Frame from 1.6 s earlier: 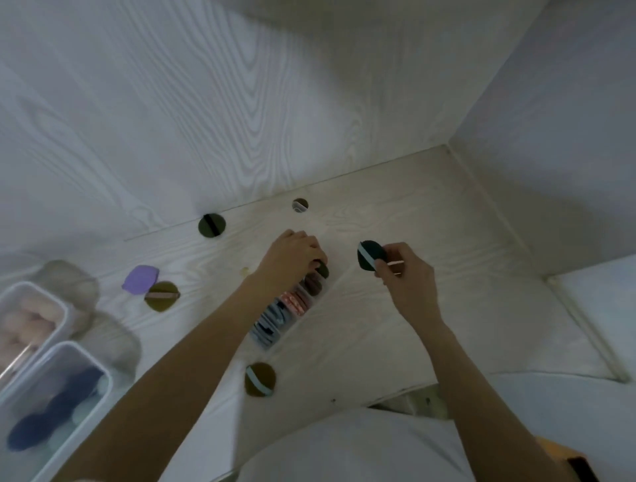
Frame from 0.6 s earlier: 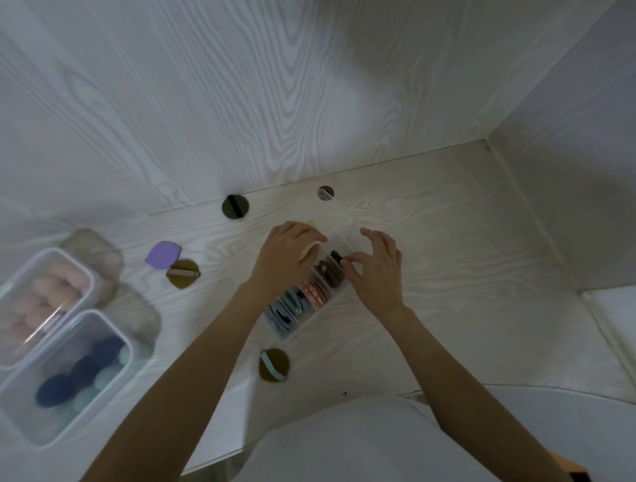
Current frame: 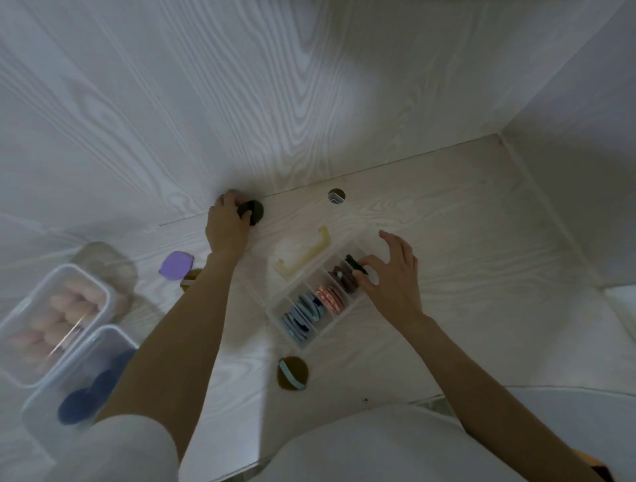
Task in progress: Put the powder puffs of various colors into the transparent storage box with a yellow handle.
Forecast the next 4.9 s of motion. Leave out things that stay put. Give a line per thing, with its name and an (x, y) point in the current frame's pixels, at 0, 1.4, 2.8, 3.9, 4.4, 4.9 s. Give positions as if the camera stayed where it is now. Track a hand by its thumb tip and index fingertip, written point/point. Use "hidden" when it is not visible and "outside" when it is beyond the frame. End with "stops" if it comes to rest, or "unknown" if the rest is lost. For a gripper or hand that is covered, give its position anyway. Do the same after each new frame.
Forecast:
dark green puff with black strap: (250, 212) (362, 262) (367, 267) stops
olive puff with light blue strap: (292, 373) (292, 373) (282, 298) (415, 227) (385, 237) (371, 254)
olive puff with beige strap: (192, 279) (192, 279) (203, 278) (376, 254) (375, 259) (368, 257)
left hand: (247, 212)/(240, 202) (350, 265)/(356, 257) (201, 289)/(199, 267) (373, 244)/(377, 241) (363, 263)/(368, 259) (363, 260)/(367, 256)
right hand: (356, 271)/(363, 267) (373, 274)/(374, 267) (281, 300)/(290, 295) (424, 230)/(428, 226) (390, 242)/(395, 243) (380, 267)/(385, 264)

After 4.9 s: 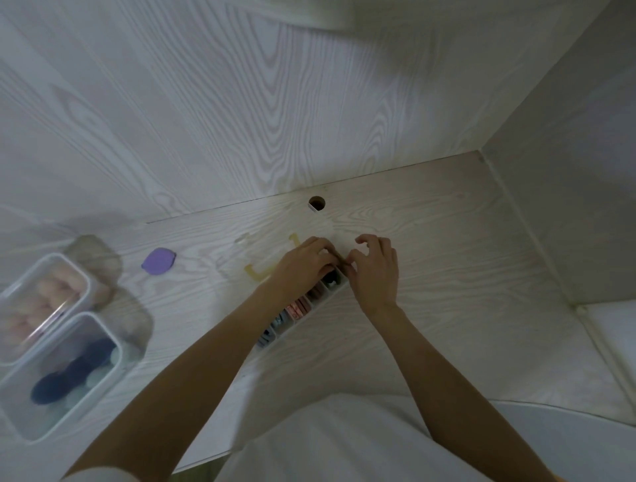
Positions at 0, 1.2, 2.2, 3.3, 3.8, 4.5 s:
olive puff with light blue strap: (341, 260) (309, 264) (316, 265) (316, 265) hidden hidden
olive puff with beige strap: (337, 263) (304, 267) hidden hidden hidden hidden
purple powder puff: (158, 261) (257, 239) (312, 255) (317, 264) hidden hidden
clear storage box with yellow handle: (303, 302) (303, 302) (303, 302) (270, 308) (276, 313) (316, 292)
left hand: (331, 266)/(335, 262) (252, 236)/(256, 227) (298, 253)/(306, 250) (208, 244)/(210, 239) (286, 327)/(259, 281) (276, 294)/(241, 268)
right hand: (349, 273)/(352, 271) (312, 277)/(311, 261) (322, 264)/(324, 261) (334, 250)/(332, 239) (314, 288)/(333, 253) (354, 287)/(381, 253)

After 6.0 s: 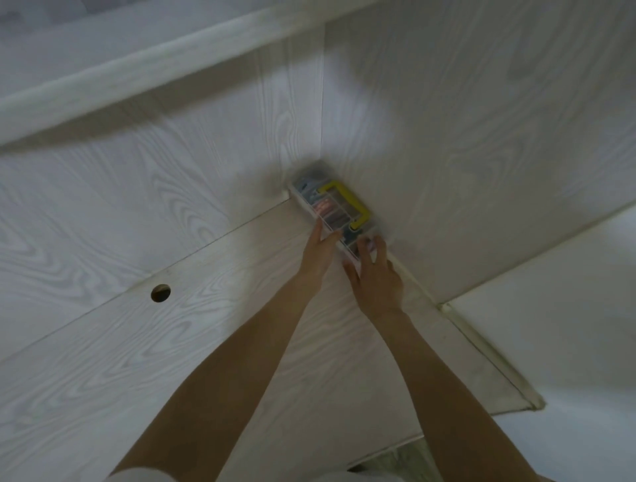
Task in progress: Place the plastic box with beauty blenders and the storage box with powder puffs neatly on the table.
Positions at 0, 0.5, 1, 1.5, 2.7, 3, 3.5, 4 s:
plastic box of pink beauty blenders: outside outside outside outside outside (121, 403) (231, 298) (229, 257)
plastic box of blue beauty blenders: outside outside outside outside (70, 473) (205, 369) (294, 272) (289, 230)
left hand: (340, 228)/(322, 216) (268, 321)/(269, 309) outside outside outside (63, 463)/(64, 444) (238, 330)/(201, 308) (246, 290)/(214, 272)
right hand: (347, 260)/(362, 237) (319, 310)/(320, 300) outside outside outside/(97, 464) (211, 393)/(234, 371) (295, 304)/(309, 274) (303, 281)/(290, 242)

